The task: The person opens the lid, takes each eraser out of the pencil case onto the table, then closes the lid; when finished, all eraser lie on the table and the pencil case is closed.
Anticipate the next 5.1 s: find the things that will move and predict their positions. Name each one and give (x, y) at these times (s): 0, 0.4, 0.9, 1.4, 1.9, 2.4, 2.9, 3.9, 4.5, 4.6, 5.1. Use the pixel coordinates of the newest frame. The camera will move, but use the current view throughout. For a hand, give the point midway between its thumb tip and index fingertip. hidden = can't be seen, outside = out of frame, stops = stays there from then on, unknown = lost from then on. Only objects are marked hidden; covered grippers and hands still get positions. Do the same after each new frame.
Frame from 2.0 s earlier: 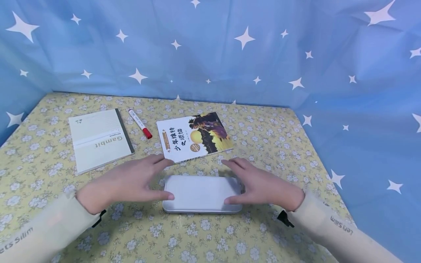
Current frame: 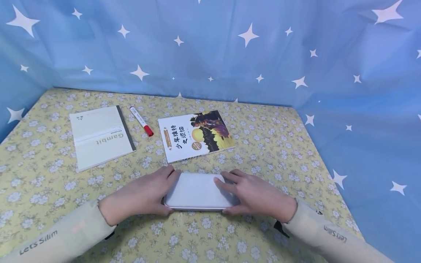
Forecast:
white pencil case: (200, 191) (201, 192) (202, 192) (203, 192) (204, 191) (203, 188) (204, 183) (204, 177) stops
left hand: (182, 192) (181, 191) (182, 193) (182, 193) (182, 190) (177, 184) stops
right hand: (224, 197) (224, 197) (224, 198) (224, 196) (228, 188) (234, 178) (242, 157) (239, 147) (241, 146) (239, 149) (217, 188)

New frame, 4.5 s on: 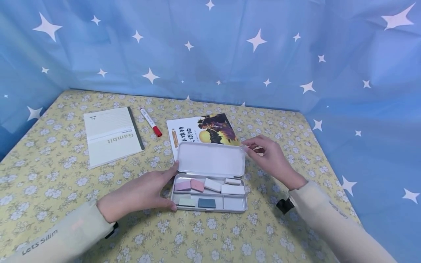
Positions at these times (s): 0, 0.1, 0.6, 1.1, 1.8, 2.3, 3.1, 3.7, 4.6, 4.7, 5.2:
long white eraser: (233, 190) (233, 190) (229, 190) (225, 190) (225, 188) (229, 181) (258, 160) (263, 157) stops
right hand: (248, 148) (246, 151) (223, 189) (229, 194) (230, 191) (231, 183) (259, 155) (266, 152) (264, 152) (264, 151) (266, 147)

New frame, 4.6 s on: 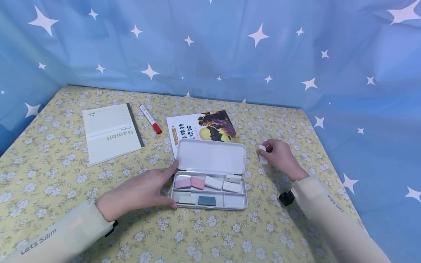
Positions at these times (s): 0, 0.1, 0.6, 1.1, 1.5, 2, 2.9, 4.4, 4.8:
small white eraser: (233, 178) (233, 178) (233, 178) (233, 178) (233, 178) (231, 179) (232, 177) (276, 155) (278, 158)
right hand: (265, 149) (265, 149) (267, 145) (243, 162) (236, 180) (237, 179) (238, 178) (282, 155) (284, 157)

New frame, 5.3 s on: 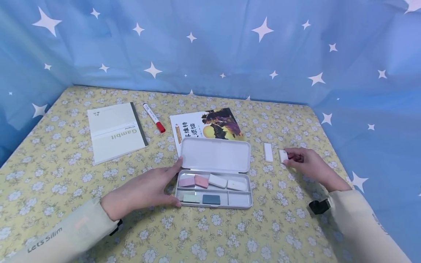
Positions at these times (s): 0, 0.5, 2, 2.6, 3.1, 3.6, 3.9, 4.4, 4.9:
thick white eraser: (237, 186) (237, 186) (237, 186) (237, 186) (236, 187) (236, 187) (238, 186) (238, 179) (242, 172)
right hand: (289, 155) (289, 154) (238, 187) (240, 188) (242, 186) (242, 187) (244, 185) (245, 178) (249, 172)

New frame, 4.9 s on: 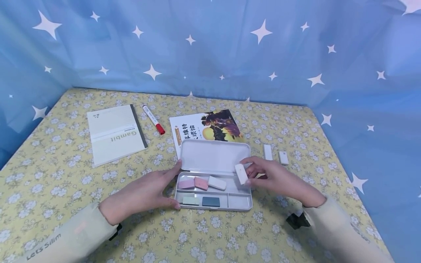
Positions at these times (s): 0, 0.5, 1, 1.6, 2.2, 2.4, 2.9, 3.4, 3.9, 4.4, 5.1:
thick white eraser: (241, 174) (261, 163) (283, 158) (298, 160) stops
right hand: (249, 173) (269, 163) (292, 157) (305, 159) (304, 159) (304, 160) (304, 160) (294, 148) (239, 172) (224, 183) (220, 186)

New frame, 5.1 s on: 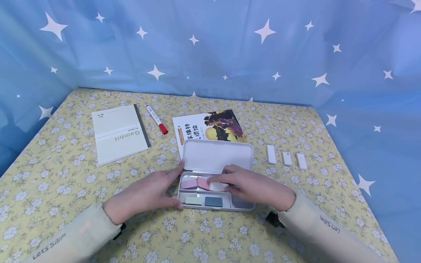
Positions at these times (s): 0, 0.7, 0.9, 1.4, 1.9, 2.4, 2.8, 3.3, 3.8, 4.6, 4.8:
wide white eraser: (218, 186) (218, 186) (220, 181) (238, 172) (262, 164) (298, 157) (315, 159) (318, 163) stops
right hand: (223, 186) (223, 187) (225, 180) (244, 171) (270, 163) (306, 156) (322, 158) (324, 163) (325, 163) (325, 162) (326, 157)

